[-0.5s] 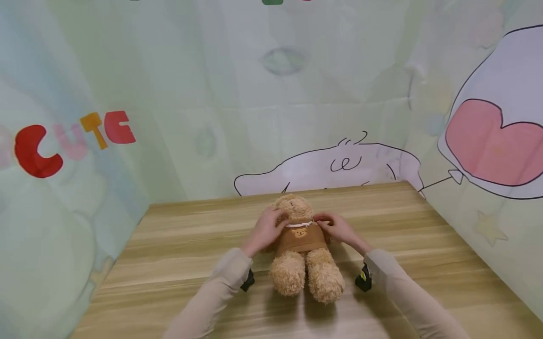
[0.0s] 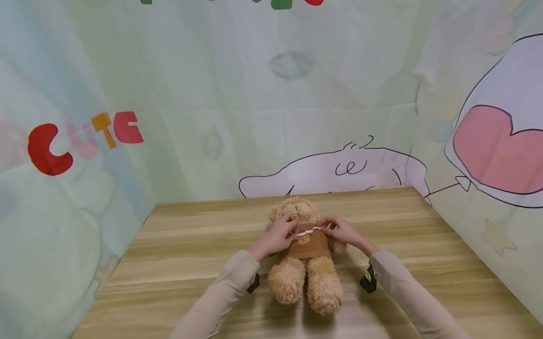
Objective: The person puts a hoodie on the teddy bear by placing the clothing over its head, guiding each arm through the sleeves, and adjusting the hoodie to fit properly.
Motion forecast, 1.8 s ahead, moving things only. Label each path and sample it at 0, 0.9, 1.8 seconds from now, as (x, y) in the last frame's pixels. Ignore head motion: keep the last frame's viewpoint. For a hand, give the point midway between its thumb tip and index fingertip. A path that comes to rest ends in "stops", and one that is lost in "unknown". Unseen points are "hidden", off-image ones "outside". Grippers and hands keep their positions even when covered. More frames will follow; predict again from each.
left hand: (289, 234) (288, 248) (263, 229)
right hand: (308, 228) (305, 248) unknown

